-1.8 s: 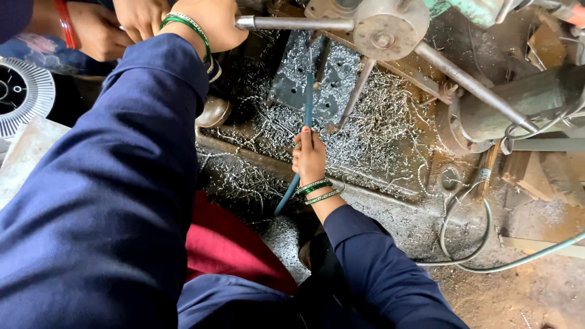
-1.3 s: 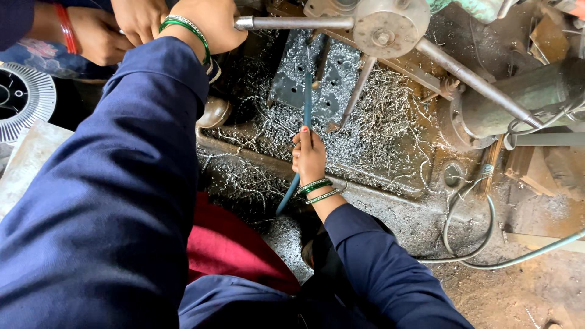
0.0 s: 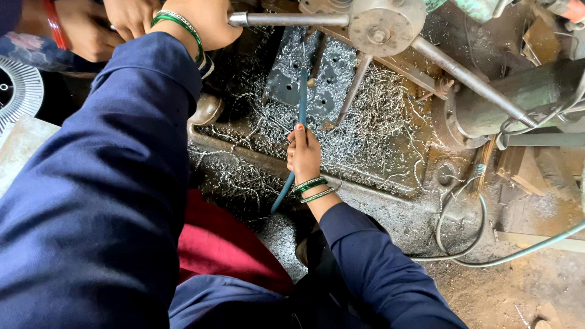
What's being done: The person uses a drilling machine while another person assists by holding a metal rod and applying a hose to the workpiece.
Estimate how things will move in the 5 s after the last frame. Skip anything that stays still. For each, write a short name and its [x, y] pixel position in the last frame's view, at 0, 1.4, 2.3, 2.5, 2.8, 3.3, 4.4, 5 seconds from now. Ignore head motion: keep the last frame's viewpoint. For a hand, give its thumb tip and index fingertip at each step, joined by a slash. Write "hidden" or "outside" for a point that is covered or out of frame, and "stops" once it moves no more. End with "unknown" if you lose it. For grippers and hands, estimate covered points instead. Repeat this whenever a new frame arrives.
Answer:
spoked metal drill feed handle: [385, 26] [377, 20] [373, 15] stops
left hand: [237, 27]/[223, 18] [233, 13]/[223, 9] [234, 21]/[210, 14] [223, 16]/[206, 15] [220, 17]/[207, 16] stops

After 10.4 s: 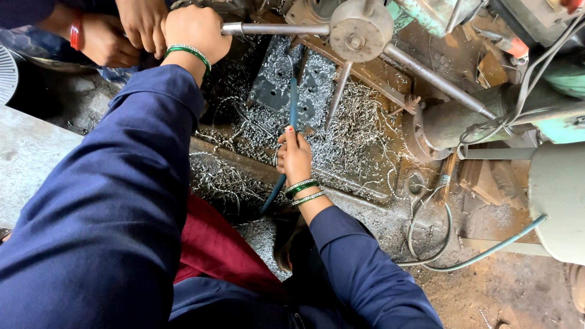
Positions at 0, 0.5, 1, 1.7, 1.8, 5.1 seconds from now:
spoked metal drill feed handle: [359, 31] [360, 32] [359, 34] [361, 34] [361, 34] [377, 42]
left hand: [224, 32]/[212, 32] [224, 33]/[212, 33] [220, 39]/[213, 34] [225, 46]/[212, 37] [231, 45]/[216, 35] [249, 52]/[241, 51]

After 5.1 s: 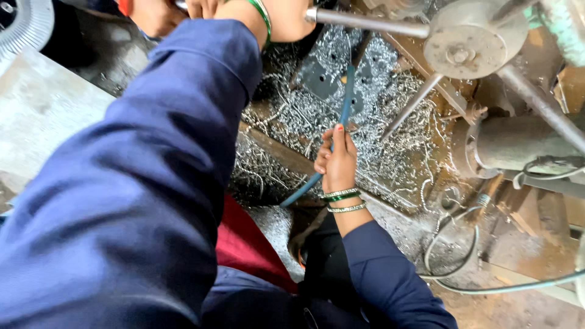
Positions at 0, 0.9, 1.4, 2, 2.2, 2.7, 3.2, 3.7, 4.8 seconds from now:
spoked metal drill feed handle: [472, 40] [453, 55] [441, 55] [425, 49] [416, 40] [406, 33] [392, 47] [407, 41] [440, 43]
left hand: [311, 19]/[300, 15] [311, 32]/[299, 29] [309, 34]/[298, 32] [301, 32]/[290, 26] [295, 27]/[273, 15] [288, 20]/[262, 9] [284, 21]/[260, 9] [293, 28]/[271, 17] [305, 28]/[287, 20]
right hand: [340, 124]/[326, 136] [342, 129]/[328, 142] [341, 129]/[328, 142] [339, 132]/[326, 143] [336, 131]/[324, 143] [334, 130]/[322, 143] [331, 131]/[320, 146] [331, 133]/[319, 147] [337, 131]/[325, 143]

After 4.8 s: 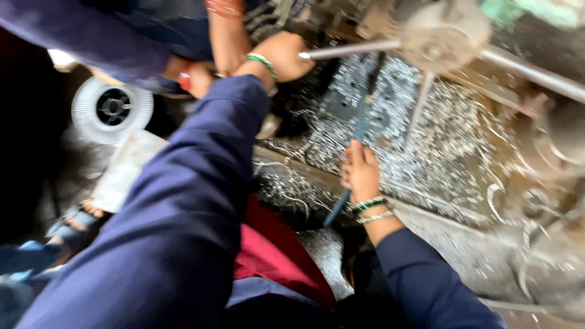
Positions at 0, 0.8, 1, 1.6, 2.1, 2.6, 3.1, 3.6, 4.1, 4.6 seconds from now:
blue rubber hose: [358, 137] [345, 133] stops
left hand: [309, 63]/[295, 61] [304, 52]/[295, 51] unknown
right hand: [355, 142]/[347, 156] [340, 137]/[332, 152] stops

